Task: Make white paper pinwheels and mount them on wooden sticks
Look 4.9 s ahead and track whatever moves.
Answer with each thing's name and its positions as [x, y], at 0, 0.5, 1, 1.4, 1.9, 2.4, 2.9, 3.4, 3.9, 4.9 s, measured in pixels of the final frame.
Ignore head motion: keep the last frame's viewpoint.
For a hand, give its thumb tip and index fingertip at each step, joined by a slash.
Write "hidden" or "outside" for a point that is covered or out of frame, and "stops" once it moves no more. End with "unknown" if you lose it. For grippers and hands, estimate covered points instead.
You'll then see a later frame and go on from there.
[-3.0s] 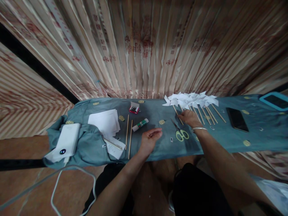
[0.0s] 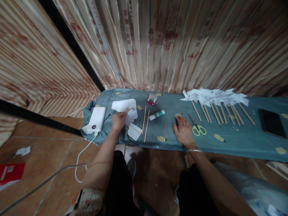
white paper square: [125, 108] [124, 107] [166, 110] [183, 129] [179, 126] [176, 124] [175, 124] [176, 125] [178, 127] [180, 131]
left hand: [127, 114]/[128, 114] [127, 113]/[128, 114] [163, 117]/[165, 118] [180, 139]/[182, 141] [172, 134]/[174, 128] [175, 140]/[179, 133] [175, 142]/[178, 135] [175, 143]/[179, 138] [172, 145]/[177, 138] [163, 144]/[167, 139]
right hand: [174, 124]/[175, 118] [174, 124]/[175, 117] [180, 123]/[180, 117] [187, 142]/[182, 137] [181, 129]/[180, 130] [179, 126]/[178, 127] [179, 126]/[178, 127] [180, 126]/[178, 127] [184, 130]/[186, 124] [183, 134]/[184, 131]

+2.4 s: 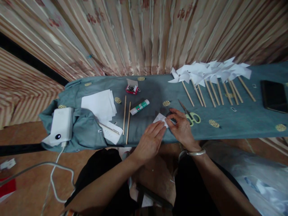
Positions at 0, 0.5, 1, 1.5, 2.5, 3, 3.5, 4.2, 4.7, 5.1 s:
white paper square: [160, 121] [160, 121] [160, 121] [162, 122] [163, 125] [181, 117] [170, 129] [163, 129] [162, 128] [161, 127]
left hand: [162, 137]/[166, 128] [162, 139]/[166, 129] [162, 140]/[167, 133] [159, 142]/[165, 133] [148, 144]/[153, 137] [162, 140]/[171, 127] [165, 136]/[168, 133] [158, 135]/[159, 133] [157, 136]/[160, 122] [163, 149]/[168, 136]
right hand: [167, 119]/[166, 119] [167, 118]/[166, 119] [167, 119]/[166, 119] [172, 123]/[175, 114] [171, 129]/[173, 123] [185, 130]/[183, 129] [176, 143]/[166, 138] [174, 134]/[171, 133] [170, 127]/[170, 121] [169, 126]/[170, 120]

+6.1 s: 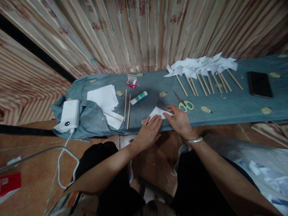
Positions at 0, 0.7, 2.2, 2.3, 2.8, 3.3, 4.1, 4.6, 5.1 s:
white paper square: [158, 113] [158, 116] [158, 107] [159, 107] [164, 109] [158, 104] [140, 91] [135, 87] [140, 91]
green-handled scissors: [182, 102] [182, 102] [182, 102] [182, 102] [182, 103] [181, 103] [163, 112] [162, 118] [161, 118]
left hand: [159, 134]/[163, 120] [143, 138]/[150, 126] [154, 108]/[154, 111] [159, 111]/[157, 118] [161, 109]/[158, 111] [153, 104]/[151, 105] [136, 93]/[135, 95] [132, 90]/[131, 92] [137, 94]/[136, 95]
right hand: [164, 113]/[165, 107] [175, 115]/[173, 108] [171, 111]/[169, 110] [174, 109]/[171, 108] [186, 103]/[181, 100] [181, 107]/[182, 103] [164, 113]/[162, 111] [163, 121]/[156, 116] [160, 123]/[154, 117]

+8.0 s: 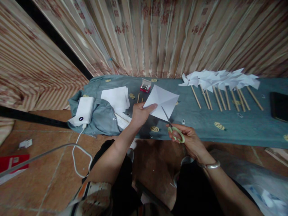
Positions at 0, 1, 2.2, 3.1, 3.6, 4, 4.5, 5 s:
white paper square: [161, 103] [159, 103] [177, 106] [164, 95] [166, 97] stops
green-handled scissors: [171, 127] [191, 118] [197, 107] [176, 126] stops
left hand: [157, 105]/[155, 106] [155, 105]/[153, 105] [186, 113]/[182, 110] [168, 100]/[162, 96] [170, 103]/[166, 102] stops
right hand: [171, 132]/[167, 127] [194, 125]/[184, 118] [185, 111]/[191, 106] [175, 133]/[168, 127] [173, 132]/[167, 128] stops

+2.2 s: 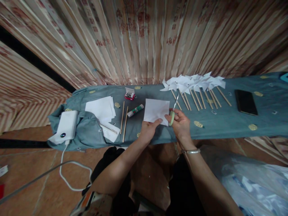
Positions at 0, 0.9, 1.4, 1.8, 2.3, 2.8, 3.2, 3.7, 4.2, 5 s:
white paper square: [157, 112] [144, 103] [146, 105] [147, 106] [147, 105] [146, 105] [146, 105] [148, 107] stops
green-handled scissors: [173, 112] [157, 132] [156, 132] [156, 132] [157, 132] [156, 132] [156, 132] stops
left hand: [164, 119]/[162, 115] [147, 108]/[143, 104] [149, 110]/[147, 109] [149, 111]/[147, 109] [150, 111]/[147, 109] [149, 110]/[147, 110] [149, 110]/[147, 110] [151, 113]/[148, 113] [151, 114]/[148, 112] [152, 115]/[149, 111]
right hand: [164, 117]/[170, 110] [156, 139]/[152, 134] [154, 138]/[151, 135] [154, 139]/[151, 135] [153, 139]/[151, 135] [153, 138]/[151, 135] [153, 138]/[151, 134] [154, 136]/[152, 134] stops

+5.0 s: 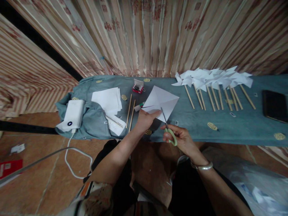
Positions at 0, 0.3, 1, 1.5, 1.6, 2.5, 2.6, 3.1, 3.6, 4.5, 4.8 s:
white paper square: [160, 103] [160, 103] [160, 104] [159, 104] [159, 104] [167, 108] [170, 112] [173, 116] [176, 108] [156, 103] [158, 103]
green-handled scissors: [167, 128] [167, 128] [168, 128] [167, 128] [167, 128] [196, 115] [201, 114] [195, 115] [195, 115] [171, 132] [168, 133]
left hand: [162, 111]/[159, 107] [162, 111]/[159, 108] [162, 112]/[160, 110] [162, 112]/[160, 109] [163, 111]/[160, 110] [164, 116]/[162, 111] [166, 120]/[164, 114] [166, 121]/[165, 123] [168, 113]/[167, 116] [152, 103]/[151, 102] [153, 103]/[153, 103]
right hand: [163, 134]/[160, 130] [163, 134]/[161, 131] [164, 133]/[160, 131] [163, 132]/[161, 131] [163, 133]/[161, 131] [190, 118]/[186, 115] [194, 116]/[190, 112] [184, 122]/[187, 115] [185, 115]/[188, 114] [173, 136]/[162, 133] [168, 137]/[160, 136]

